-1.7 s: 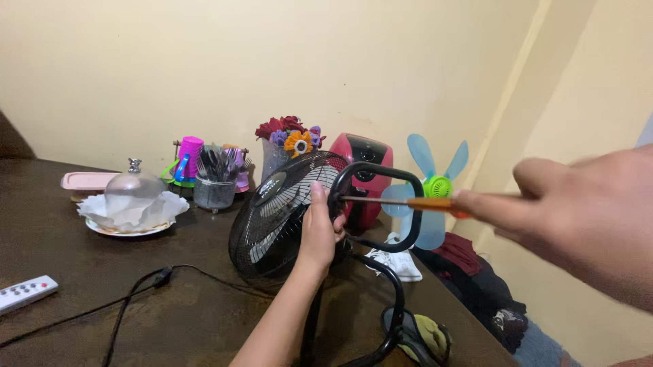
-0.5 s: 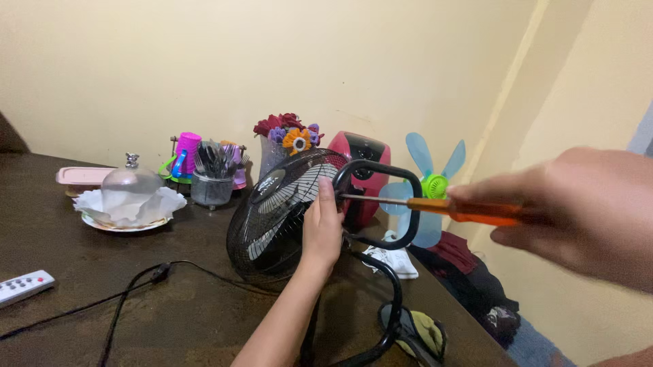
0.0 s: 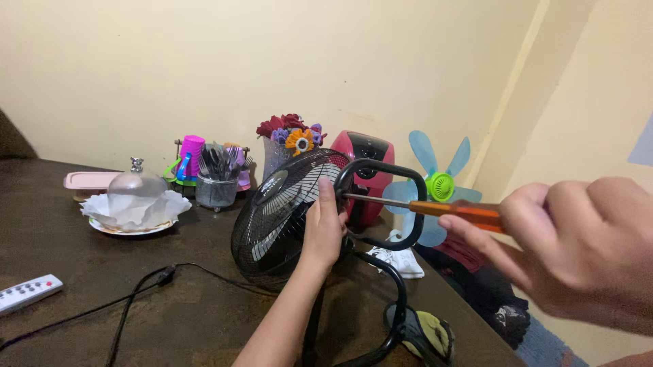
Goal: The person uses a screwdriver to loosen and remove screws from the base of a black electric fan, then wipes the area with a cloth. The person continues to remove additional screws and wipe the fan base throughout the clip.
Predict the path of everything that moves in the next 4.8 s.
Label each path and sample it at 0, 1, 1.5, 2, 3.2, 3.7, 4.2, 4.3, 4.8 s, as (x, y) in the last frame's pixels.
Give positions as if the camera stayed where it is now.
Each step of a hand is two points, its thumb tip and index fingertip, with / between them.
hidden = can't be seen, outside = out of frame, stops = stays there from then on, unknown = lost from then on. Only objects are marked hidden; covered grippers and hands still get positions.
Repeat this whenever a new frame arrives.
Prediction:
orange-handled screwdriver: (444, 210) (480, 231) (414, 316) (378, 333) (380, 322) stops
black electric fan with tubular stand: (310, 226) (340, 230) (336, 238) (330, 230) stops
small black rubber foot: hidden outside outside outside (403, 331) (417, 326) (437, 314) (441, 315) (449, 308)
left hand: (321, 182)/(347, 210) (356, 194)/(349, 205) (349, 213)/(331, 199) (371, 347)/(367, 340) (369, 336)/(368, 319) (377, 335)/(376, 318) (404, 321)/(403, 306) (408, 323)/(407, 307) (413, 313)/(412, 306)
right hand: (514, 239)/(457, 210) (544, 273)/(525, 243) (428, 342)/(420, 317) (377, 348)/(375, 329) (374, 330)/(370, 315) (393, 341)/(388, 320) (446, 309)/(441, 314) (433, 321)/(440, 332) (428, 316)/(420, 304)

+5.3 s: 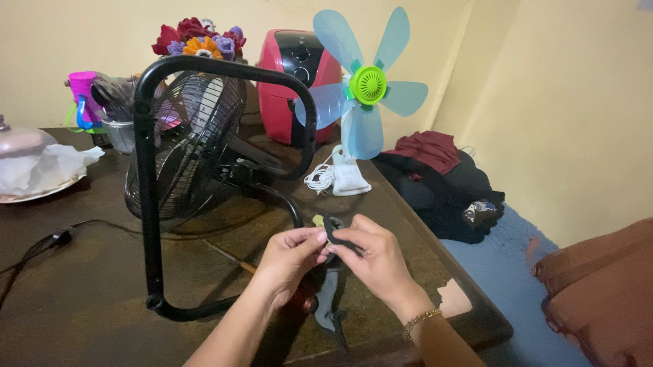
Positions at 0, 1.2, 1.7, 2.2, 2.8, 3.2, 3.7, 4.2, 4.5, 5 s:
gray and yellow cloth: (331, 265) (332, 263) (327, 270) (336, 284) stops
small black rubber foot: (328, 243) (328, 221) (305, 208) (304, 180) (309, 132) (314, 127) stops
left hand: (322, 235)/(328, 233) (324, 216)/(331, 213) (299, 211)/(305, 201) (302, 184)/(299, 162) (298, 137)/(298, 124) (308, 125)/(316, 122) stops
right hand: (333, 248)/(336, 235) (336, 224)/(335, 219) (349, 224)/(356, 208) (305, 197)/(303, 167) (313, 140)/(325, 122) (312, 135)/(320, 118) (312, 139)/(319, 119) (353, 165)/(344, 154) (345, 158)/(344, 154) (346, 161)/(339, 154)

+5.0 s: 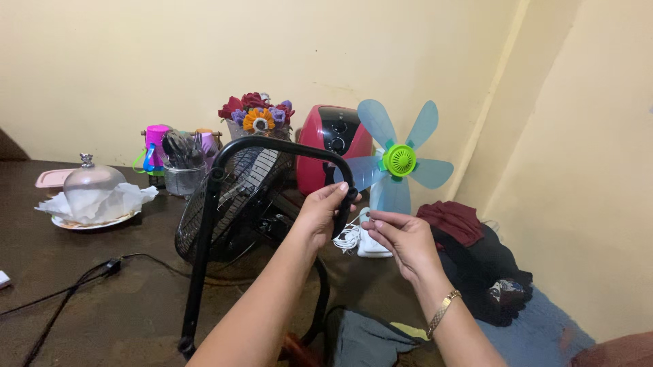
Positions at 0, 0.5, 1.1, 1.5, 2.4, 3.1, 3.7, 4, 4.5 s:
orange-handled screwdriver: (292, 345) (292, 345) (292, 345) (292, 345) (292, 345) (292, 345) (363, 316) (481, 231) (476, 236)
small metal screw: (367, 216) (367, 209) (354, 192) stops
left hand: (345, 187)/(352, 186) (346, 186)/(352, 186) (346, 186)/(352, 187) (345, 187)/(353, 188) (353, 197)/(353, 187) stops
right hand: (377, 222)/(370, 214) (373, 212)/(370, 206) (355, 195)/(360, 191) (356, 192)/(355, 190) (359, 192)/(359, 192) (361, 249)/(360, 255) (401, 338)/(395, 312) (519, 276)/(517, 244) (510, 271)/(509, 242)

